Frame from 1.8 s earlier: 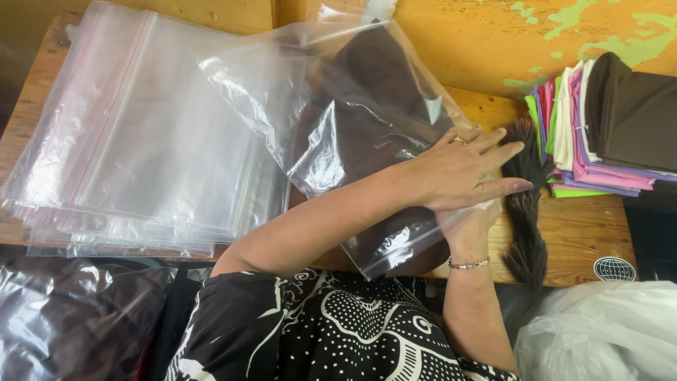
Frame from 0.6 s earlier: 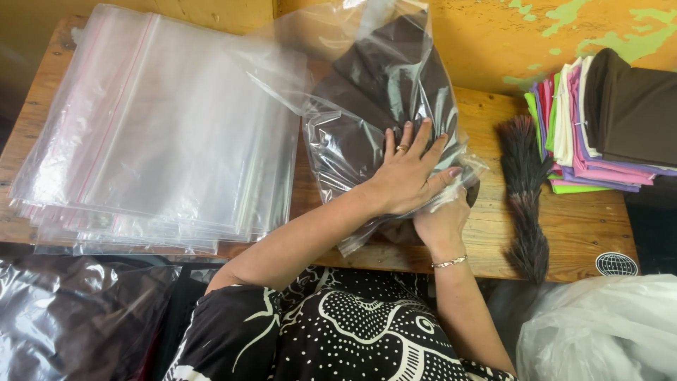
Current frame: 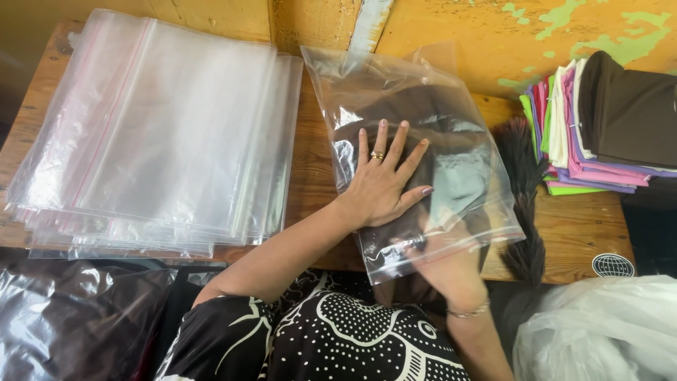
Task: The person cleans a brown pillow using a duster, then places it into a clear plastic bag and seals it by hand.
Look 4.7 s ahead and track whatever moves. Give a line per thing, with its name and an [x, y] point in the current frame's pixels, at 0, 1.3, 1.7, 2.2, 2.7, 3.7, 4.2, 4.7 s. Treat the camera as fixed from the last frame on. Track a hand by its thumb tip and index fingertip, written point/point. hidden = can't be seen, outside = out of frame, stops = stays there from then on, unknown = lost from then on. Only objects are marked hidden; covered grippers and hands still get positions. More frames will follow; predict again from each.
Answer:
brown pillow: [415, 185] [424, 183] [425, 173] [403, 154] [386, 148] [373, 167] [386, 164] [391, 160]
clear plastic zip bag: [413, 164] [422, 167] [425, 157] [410, 157] [395, 154] [382, 165] [392, 165] [394, 160]
left hand: [431, 189]/[428, 140] [437, 202]/[427, 156] [435, 212]/[439, 165] [440, 223]/[442, 175] [434, 202]/[433, 154] [388, 149]/[340, 123] [405, 162]/[376, 131] [383, 139]/[355, 108]
right hand: [403, 246]/[417, 214] [439, 240]/[457, 205] [403, 233]/[410, 204] [406, 205]/[403, 175] [395, 184]/[397, 157] [398, 175]/[405, 149] [406, 184]/[406, 156] [402, 183]/[408, 157]

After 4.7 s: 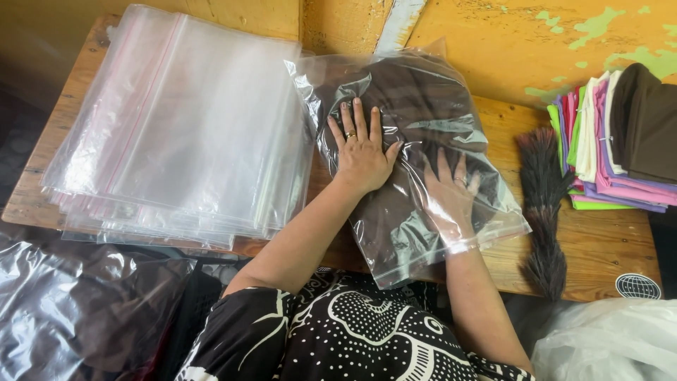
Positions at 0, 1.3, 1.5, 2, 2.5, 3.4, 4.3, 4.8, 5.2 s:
brown pillow: [407, 164] [384, 169] [385, 171] [386, 191] [383, 193] [376, 170] [372, 177] [405, 195] [413, 180]
clear plastic zip bag: [410, 164] [392, 167] [394, 171] [389, 173] [387, 179] [379, 168] [376, 177] [407, 195] [413, 185]
left hand: [400, 143]/[374, 111] [441, 151]/[431, 110] [452, 184]/[420, 170] [449, 126]/[432, 101] [468, 136]/[445, 128] [473, 184]/[461, 152] [398, 148]/[367, 108] [411, 159]/[390, 117] [409, 158]/[388, 119]
right hand: [416, 188]/[424, 163] [387, 222]/[400, 191] [388, 224]/[406, 194] [393, 240]/[414, 224] [389, 261]/[404, 222] [376, 240]/[396, 202] [354, 241]/[374, 193] [389, 231]/[423, 197] [368, 196]/[384, 166]

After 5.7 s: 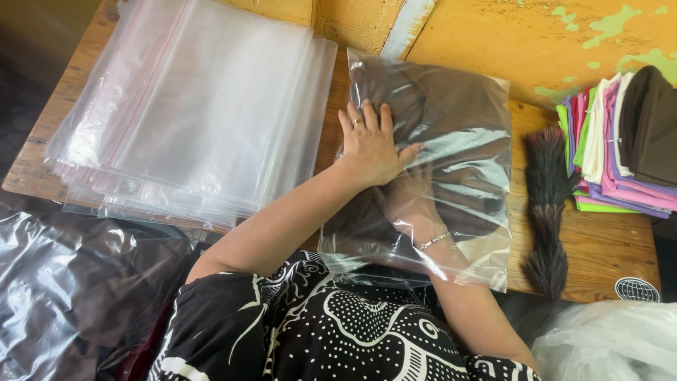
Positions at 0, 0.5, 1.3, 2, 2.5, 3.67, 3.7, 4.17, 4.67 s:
brown pillow: [421, 167] [417, 167] [416, 170] [414, 188] [434, 193] [416, 190] [416, 190] [411, 174] [410, 173]
clear plastic zip bag: [421, 175] [417, 175] [416, 178] [417, 189] [438, 193] [421, 193] [420, 193] [414, 179] [412, 178]
left hand: [421, 147]/[383, 107] [428, 154]/[405, 114] [431, 129]/[425, 101] [423, 136]/[409, 125] [470, 154]/[465, 120] [468, 173]/[461, 141] [470, 170]/[463, 140] [433, 156]/[417, 118] [416, 150]/[401, 113]
right hand: [364, 184]/[376, 162] [371, 187]/[378, 159] [370, 201]/[376, 172] [401, 228]/[416, 199] [404, 228]/[436, 194] [372, 228]/[387, 189] [373, 224]/[389, 186] [374, 198]/[391, 165] [374, 182]/[387, 150]

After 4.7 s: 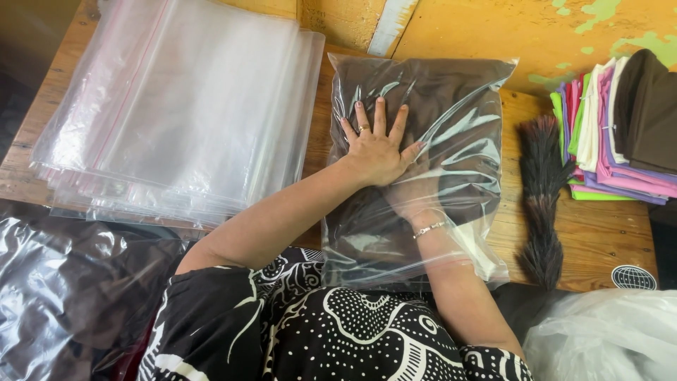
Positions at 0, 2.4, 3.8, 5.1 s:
brown pillow: [413, 169] [440, 203] [428, 137] [358, 135]
clear plastic zip bag: [415, 175] [445, 204] [444, 141] [366, 138]
left hand: [419, 146]/[402, 109] [445, 115]/[432, 93] [329, 44]/[298, 24] [467, 198]/[465, 148]
right hand: [376, 179]/[389, 146] [555, 226]/[562, 203] [599, 152]/[606, 139] [464, 208]/[454, 201]

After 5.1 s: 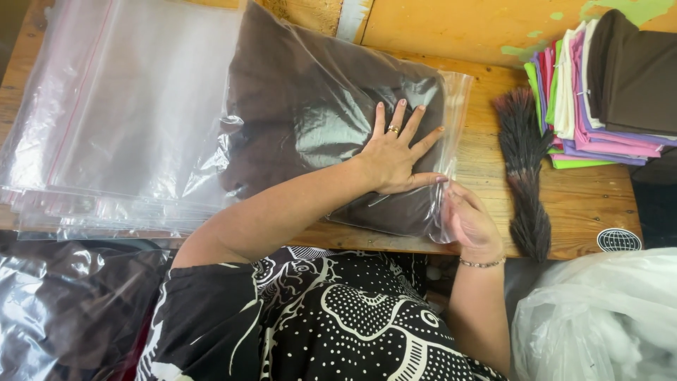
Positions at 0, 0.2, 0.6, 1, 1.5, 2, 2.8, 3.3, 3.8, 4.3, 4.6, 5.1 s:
left hand: [446, 180]/[441, 130] [448, 171]/[440, 135] [426, 164]/[431, 132] [426, 167]/[428, 135] [424, 123]/[422, 99] [433, 127]/[437, 87] [422, 122]/[425, 90] [406, 94]/[407, 68] [397, 77]/[380, 61] [345, 88]/[333, 55] [346, 91]/[334, 57] [349, 93]/[337, 58]
right hand: [447, 190]/[437, 184] [431, 180]/[420, 182] [460, 193]/[459, 192] [455, 208]/[465, 202] [370, 198]/[403, 158] [373, 197]/[402, 158] [388, 172]/[412, 135] [386, 131]/[410, 107] [377, 132]/[409, 106] [378, 130]/[410, 103] [379, 130]/[411, 103] [406, 135]/[431, 113]

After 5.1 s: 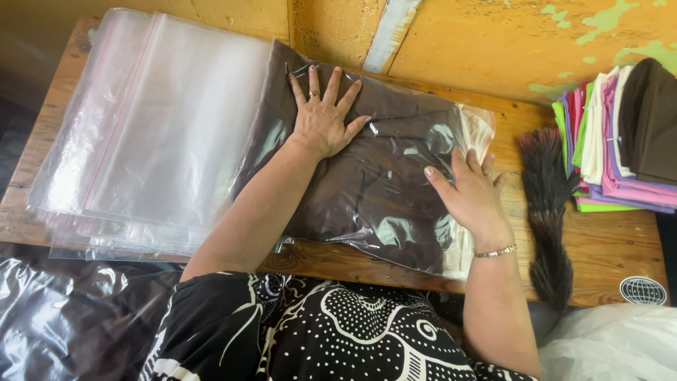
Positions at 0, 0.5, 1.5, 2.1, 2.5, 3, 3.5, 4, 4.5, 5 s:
left hand: [370, 115]/[359, 78] [372, 113]/[362, 75] [367, 142]/[365, 112] [375, 145]/[365, 113] [409, 147]/[399, 118] [394, 151]/[395, 119] [380, 154]/[390, 122] [471, 164]/[465, 133] [433, 119]/[438, 107] [455, 165]/[453, 124]
right hand: [427, 163]/[453, 140] [360, 143]/[385, 111] [368, 164]/[395, 123] [352, 207]/[377, 165] [352, 206]/[377, 165] [394, 158]/[420, 124] [384, 155]/[414, 129] [380, 155]/[412, 114] [391, 172]/[412, 133] [485, 158]/[493, 137]

